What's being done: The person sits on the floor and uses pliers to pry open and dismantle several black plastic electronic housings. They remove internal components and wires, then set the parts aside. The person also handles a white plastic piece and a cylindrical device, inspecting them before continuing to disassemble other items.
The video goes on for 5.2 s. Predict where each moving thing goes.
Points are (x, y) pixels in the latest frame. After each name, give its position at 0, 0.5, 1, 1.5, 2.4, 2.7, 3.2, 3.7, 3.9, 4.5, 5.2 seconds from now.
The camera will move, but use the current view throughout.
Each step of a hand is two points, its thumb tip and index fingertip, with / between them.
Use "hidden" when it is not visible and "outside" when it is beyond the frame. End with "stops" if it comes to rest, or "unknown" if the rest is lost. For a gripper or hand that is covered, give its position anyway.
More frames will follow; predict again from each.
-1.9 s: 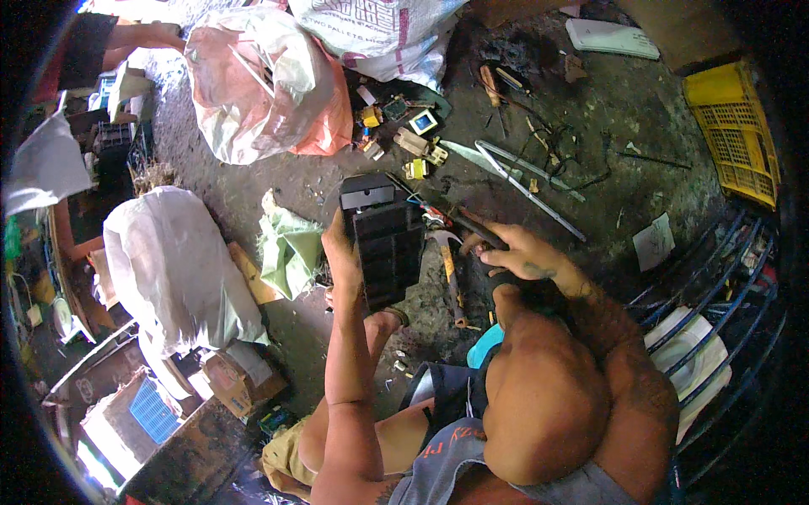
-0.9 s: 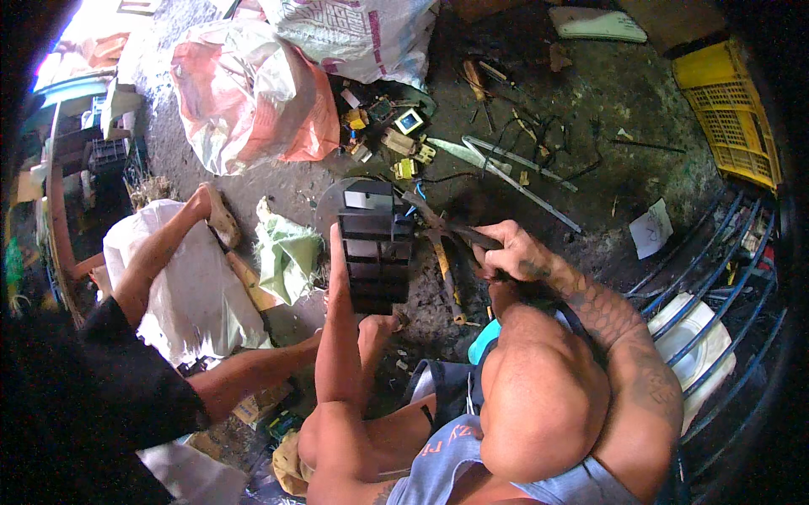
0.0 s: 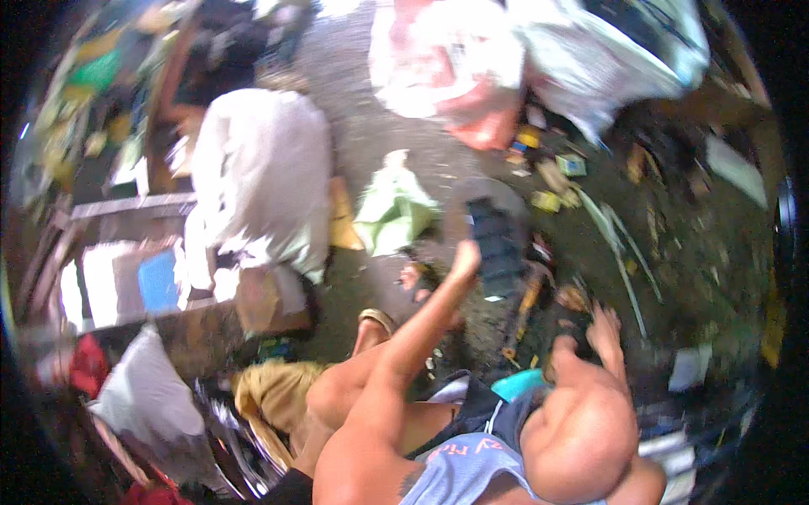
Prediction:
black plastic housing: (493, 246) (211, 179) hidden hidden hidden hidden hidden hidden hidden hidden hidden
large dark metal cutting pliers: (582, 290) (590, 301) (596, 309) stops
black cable: (667, 228) (667, 228) (667, 228) (618, 231) (399, 242) (427, 206) hidden hidden hidden hidden hidden
left hand: (470, 235)/(481, 238) (224, 198)/(233, 175) (318, 263)/(323, 239) (320, 268)/(326, 237) (321, 226)/(386, 224) (357, 222)/(405, 226) (334, 271)/(350, 202) (326, 269)/(333, 222) (320, 269)/(328, 226) (309, 261)/(314, 229) (304, 273)/(306, 239)
right hand: (595, 325)/(597, 299) (600, 311)/(608, 294) (642, 222)/(677, 207) (695, 243)/(695, 240) (404, 315)/(427, 265) (438, 304)/(444, 256) unknown

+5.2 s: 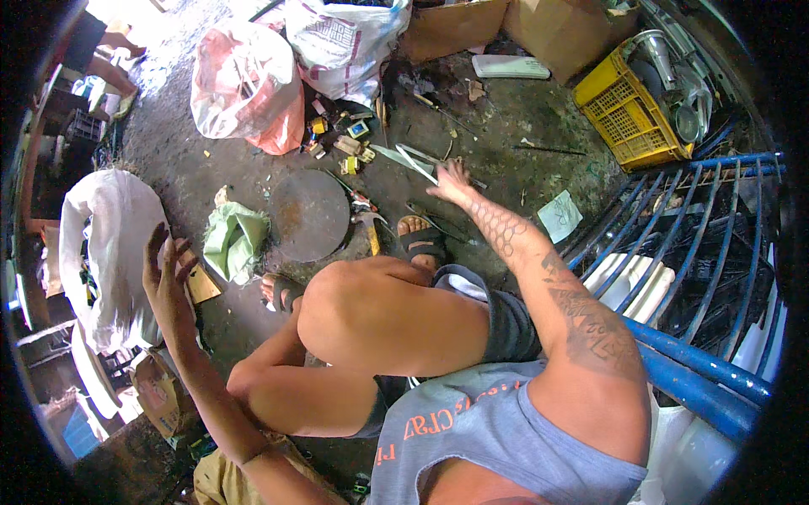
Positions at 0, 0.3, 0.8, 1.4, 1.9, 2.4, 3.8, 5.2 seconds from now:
bunch of silver-white metal strips: (421, 164) (421, 164) (421, 176) (206, 90) hidden hidden hidden hidden
grey metal carburetor with hoses: hidden hidden hidden hidden hidden (417, 81) (320, 177) (313, 194)
left hand: (166, 243)/(163, 226) (165, 260)/(163, 244) (190, 245)/(185, 231) (186, 265)/(176, 248) (200, 256)/(202, 247) (229, 248)/(226, 238) (336, 192)/(318, 167) (329, 221)/(314, 185)
right hand: (432, 186)/(441, 167) (447, 200)/(455, 177) (451, 203)/(460, 175) (245, 67)/(234, 83) (352, 146)/(353, 137) (420, 99)/(436, 77) (339, 221)/(341, 182) (339, 164)/(336, 163)

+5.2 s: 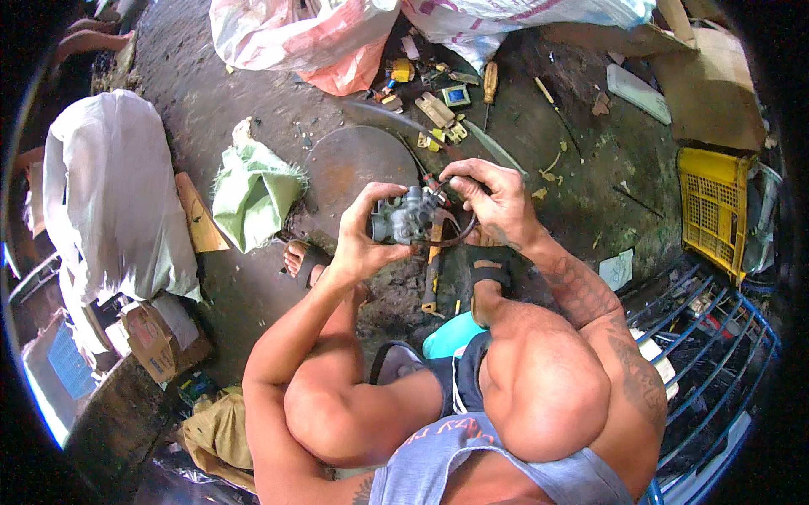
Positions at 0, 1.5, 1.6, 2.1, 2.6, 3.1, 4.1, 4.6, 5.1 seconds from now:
large dark metal cutting pliers: hidden (475, 205) (456, 215) (447, 226) (443, 221) (435, 217) (439, 233) stops
grey metal carburetor with hoses: (404, 217) (360, 206) (363, 208) (385, 218) (395, 227) (369, 215) (328, 192) (342, 187) (330, 183)
left hand: (411, 246)/(402, 192) (372, 226)/(348, 183) (373, 227)/(351, 183) (390, 245)/(382, 197) (390, 252)/(391, 203) (363, 234)/(377, 200) (356, 209)/(326, 178) (365, 210)/(340, 174) (356, 197)/(325, 180)
right hand: (453, 182)/(448, 175) (503, 249)/(483, 217) (496, 261)/(466, 221) (479, 269)/(445, 235) (441, 257)/(445, 249) (446, 238)/(445, 218) (458, 213)/(448, 203) outside (428, 221)/(434, 203)

